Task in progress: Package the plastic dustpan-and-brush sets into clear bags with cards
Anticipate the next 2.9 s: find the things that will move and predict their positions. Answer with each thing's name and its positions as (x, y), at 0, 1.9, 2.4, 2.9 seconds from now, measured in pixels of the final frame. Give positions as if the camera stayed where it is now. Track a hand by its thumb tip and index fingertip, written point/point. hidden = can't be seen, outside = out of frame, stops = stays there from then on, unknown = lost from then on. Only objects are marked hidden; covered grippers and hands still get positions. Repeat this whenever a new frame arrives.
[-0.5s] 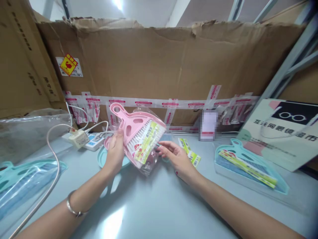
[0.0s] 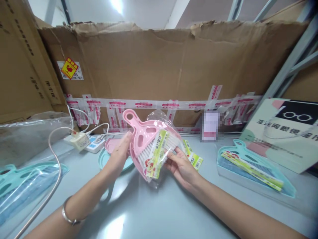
pink dustpan and brush set: (151, 143) (164, 143) (154, 150) (150, 157)
clear plastic bag: (160, 146) (44, 135) (18, 143) (18, 143)
yellow-green printed card: (158, 154) (191, 162) (185, 173) (203, 168)
right hand: (165, 151)/(165, 145) (174, 147)/(173, 138) (171, 154)/(165, 144) (157, 153)/(155, 144)

